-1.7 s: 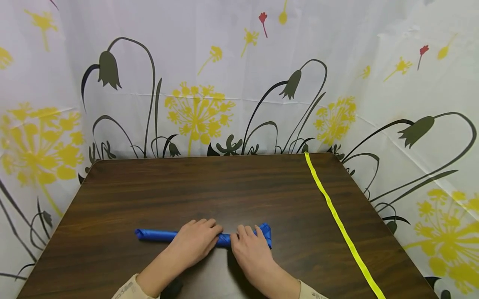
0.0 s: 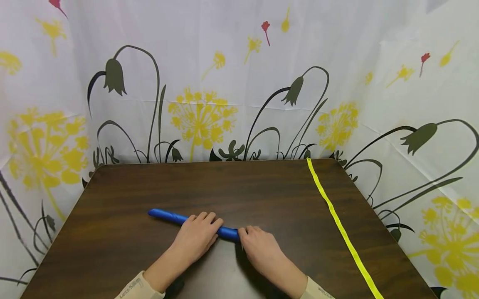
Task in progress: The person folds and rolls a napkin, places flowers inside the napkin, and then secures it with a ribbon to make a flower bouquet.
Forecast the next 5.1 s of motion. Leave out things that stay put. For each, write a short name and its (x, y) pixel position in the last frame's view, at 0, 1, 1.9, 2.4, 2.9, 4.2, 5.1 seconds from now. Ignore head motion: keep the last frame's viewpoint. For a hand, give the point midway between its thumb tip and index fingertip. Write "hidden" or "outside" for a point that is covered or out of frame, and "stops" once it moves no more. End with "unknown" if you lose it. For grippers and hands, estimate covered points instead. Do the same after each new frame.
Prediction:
rolled blue napkin: (207, 227) (218, 219) (230, 215) stops
yellow ribbon: (336, 218) (336, 218) (336, 218) (336, 218) (336, 218) (337, 219) (324, 214)
left hand: (211, 229) (199, 205) (213, 187) (221, 185) (222, 184) (254, 242) (254, 243)
right hand: (235, 237) (239, 239) (235, 262) (236, 260) (232, 260) (323, 202) (306, 206)

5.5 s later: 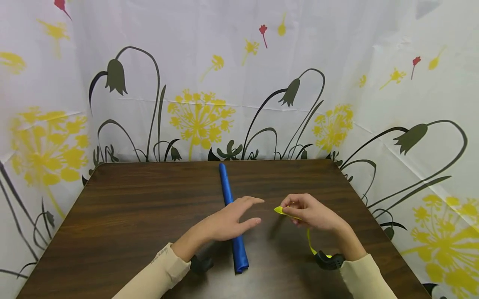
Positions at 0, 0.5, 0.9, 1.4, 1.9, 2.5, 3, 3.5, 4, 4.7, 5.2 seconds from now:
yellow ribbon: (293, 216) (263, 210) (238, 191) (230, 168) (223, 157) (222, 160) (222, 169) (228, 191) (234, 213) stops
left hand: (255, 211) (242, 213) (212, 189) (188, 165) (189, 160) (190, 163) (187, 172) (188, 190) (190, 213) (175, 220) (148, 217)
right hand: (272, 211) (243, 214) (246, 194) (251, 171) (239, 158) (238, 164) (240, 173) (246, 193) (254, 210) (278, 213) (294, 214)

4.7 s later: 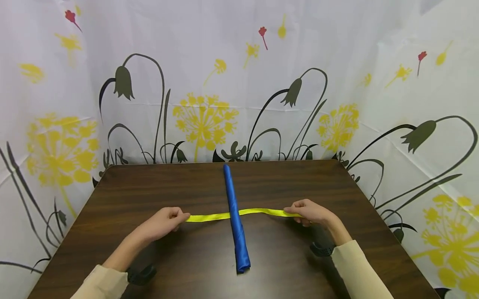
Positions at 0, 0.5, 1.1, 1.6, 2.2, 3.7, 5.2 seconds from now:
yellow ribbon: (237, 213) (236, 215) (234, 215) (235, 216) (233, 194) (230, 208) (232, 213)
left hand: (178, 220) (152, 217) (153, 197) (197, 181) (227, 174) (224, 173) (222, 176)
right hand: (281, 214) (297, 215) (298, 202) (264, 185) (232, 175) (234, 228) (226, 215)

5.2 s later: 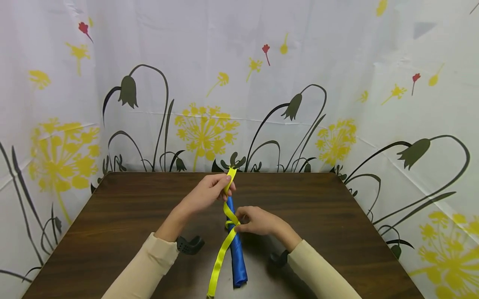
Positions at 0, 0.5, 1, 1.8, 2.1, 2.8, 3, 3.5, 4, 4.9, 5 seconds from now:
yellow ribbon: (232, 223) (231, 220) (231, 217) (233, 218) (234, 219) (237, 218) stops
left hand: (223, 184) (221, 185) (220, 189) (221, 192) (221, 193) (219, 194) (219, 195) (218, 195) (218, 196) (214, 200) (213, 198)
right hand: (226, 225) (225, 221) (226, 216) (229, 215) (230, 218) (233, 216) (233, 216) (234, 217) (235, 218) (247, 219) (247, 217)

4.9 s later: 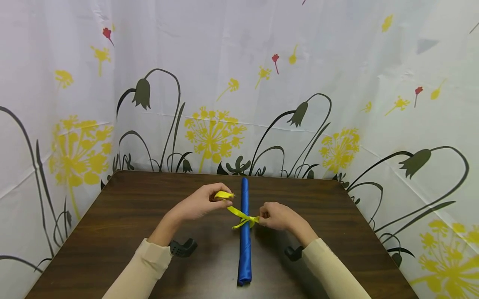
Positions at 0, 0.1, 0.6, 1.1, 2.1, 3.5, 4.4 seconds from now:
left hand: (221, 200) (221, 197) (210, 190) (197, 207) (180, 210) (165, 220) unknown
right hand: (252, 220) (252, 219) (259, 222) (267, 221) (294, 224) (303, 232) unknown

